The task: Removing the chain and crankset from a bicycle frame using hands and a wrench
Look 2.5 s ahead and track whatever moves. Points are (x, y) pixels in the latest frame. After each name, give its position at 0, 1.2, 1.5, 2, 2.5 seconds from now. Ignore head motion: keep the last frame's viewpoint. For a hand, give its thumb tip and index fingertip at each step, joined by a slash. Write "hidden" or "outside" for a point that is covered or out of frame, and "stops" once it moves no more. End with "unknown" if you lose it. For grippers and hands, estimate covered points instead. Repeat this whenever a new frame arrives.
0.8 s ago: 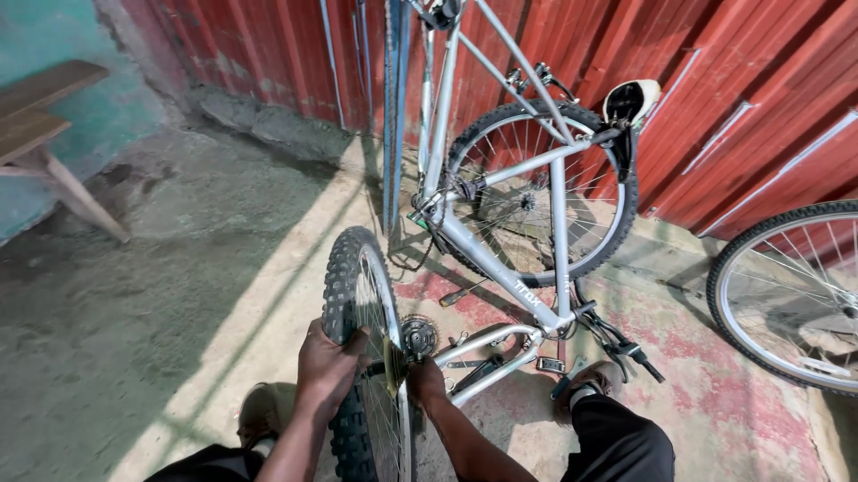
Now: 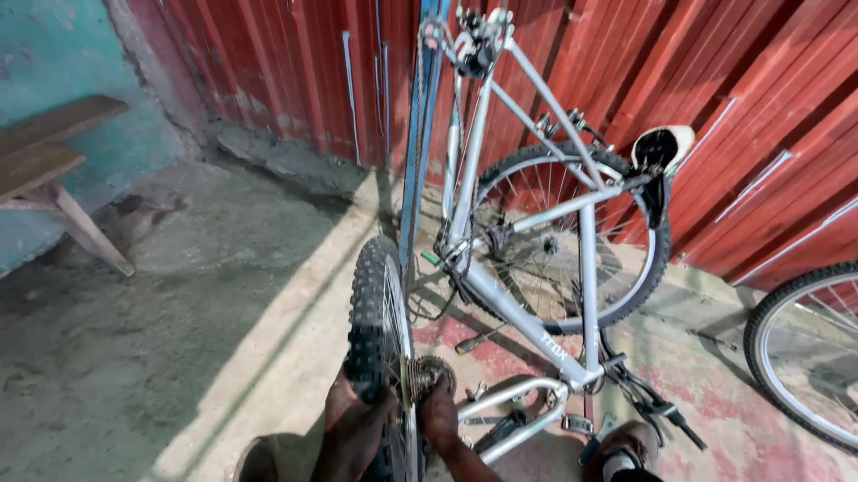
bicycle wheel with knobby tire: (383, 368) (403, 371) (391, 378) (389, 396) (386, 403)
long-handled metal wrench: hidden (448, 421) (440, 420) (427, 433) (432, 427)
left hand: (391, 391)/(384, 381) (407, 381)/(400, 373) (394, 385)/(391, 360) (394, 401)/(383, 369) (389, 393)/(379, 373)
right hand: (422, 395)/(436, 371) (486, 343)/(475, 376) (453, 390)/(456, 407) (417, 450)/(420, 458) (424, 445)/(431, 451)

